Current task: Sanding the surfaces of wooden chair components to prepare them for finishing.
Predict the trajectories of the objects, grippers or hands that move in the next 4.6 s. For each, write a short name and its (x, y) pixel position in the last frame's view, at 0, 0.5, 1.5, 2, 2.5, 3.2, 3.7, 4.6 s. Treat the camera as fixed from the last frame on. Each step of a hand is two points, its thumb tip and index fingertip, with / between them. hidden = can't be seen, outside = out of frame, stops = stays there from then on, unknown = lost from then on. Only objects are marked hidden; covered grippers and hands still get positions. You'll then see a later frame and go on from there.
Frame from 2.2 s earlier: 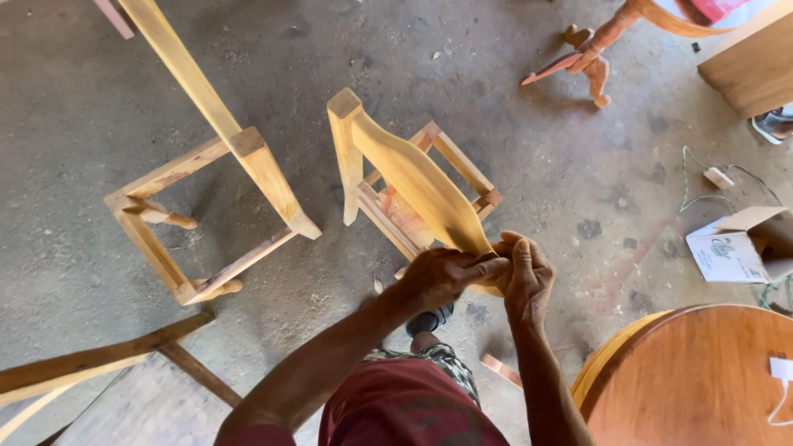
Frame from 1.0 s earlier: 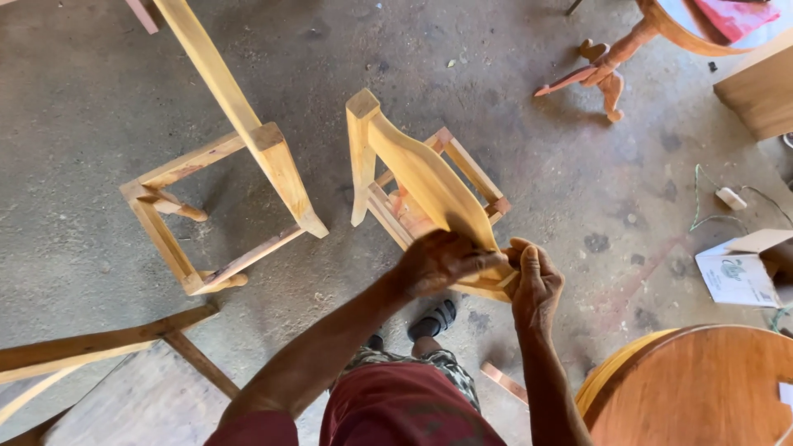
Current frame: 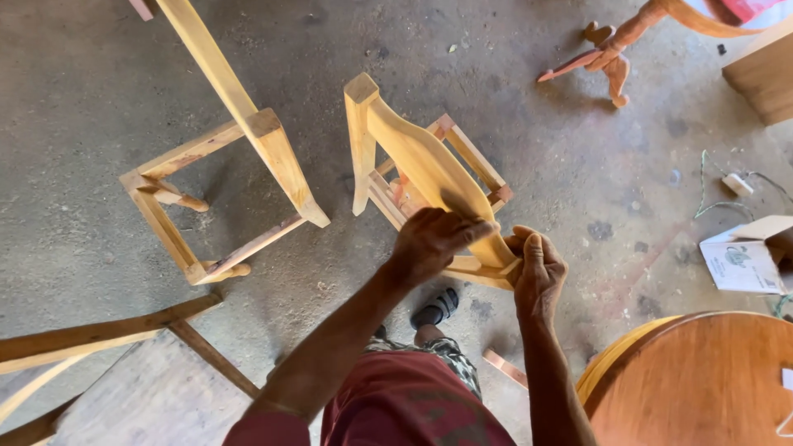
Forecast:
small folded piece of sandpaper: (478, 233) (485, 249) (449, 201) (467, 207) (488, 230) (492, 254) (498, 260) (502, 264)
left hand: (466, 233)/(492, 222) (467, 241)/(501, 237) (452, 198)/(463, 178) (474, 211)/(479, 192) (487, 243)/(495, 223) (494, 259)/(501, 237) (499, 268)/(509, 248) (495, 268)/(509, 256)
right hand: (533, 237)/(518, 231) (529, 238)/(516, 233) (507, 246)/(507, 242) (501, 254)/(505, 247) (505, 248)/(502, 244) (532, 238)/(517, 234) (530, 239)/(516, 233) (539, 243)/(528, 234)

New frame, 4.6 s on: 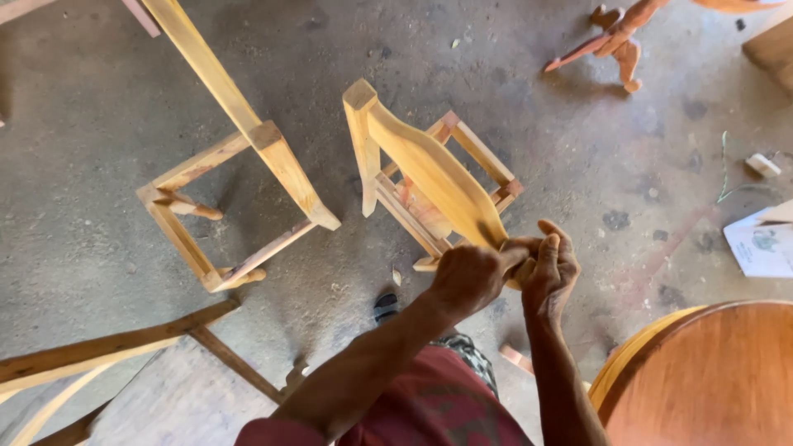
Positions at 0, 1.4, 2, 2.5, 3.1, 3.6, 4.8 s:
small folded piece of sandpaper: (514, 256) hidden hidden (494, 236) (490, 230) (495, 246) (490, 247)
left hand: (507, 261)/(521, 248) (522, 253)/(510, 261) (529, 246)/(518, 254) (490, 239)/(502, 221) (492, 234)/(499, 209) (493, 251)/(504, 230) (488, 250)/(506, 228)

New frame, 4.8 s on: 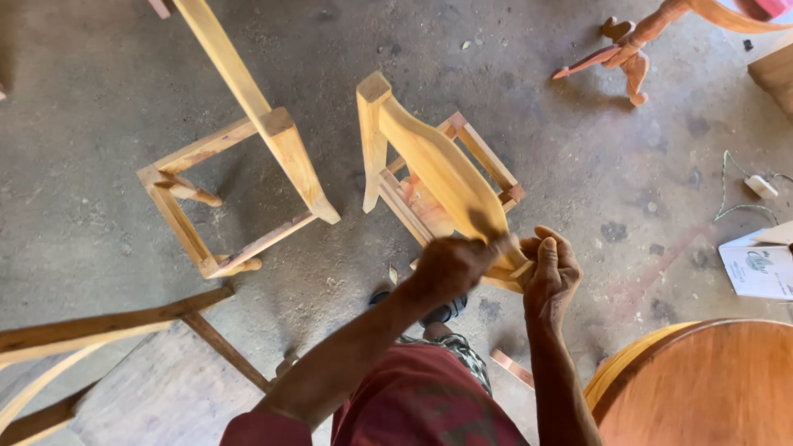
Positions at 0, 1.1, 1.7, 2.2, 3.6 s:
small folded piece of sandpaper: (493, 250) (471, 192) (444, 186) (441, 173) (488, 215)
left hand: (491, 253)/(510, 232) (478, 192)/(487, 178) (444, 177)/(448, 200) (438, 159)/(441, 134) (497, 216)/(503, 197)
right hand: (551, 239)/(540, 231) (548, 238)/(535, 233) (545, 241)/(534, 236) (546, 246)/(535, 240) (499, 279)/(524, 237)

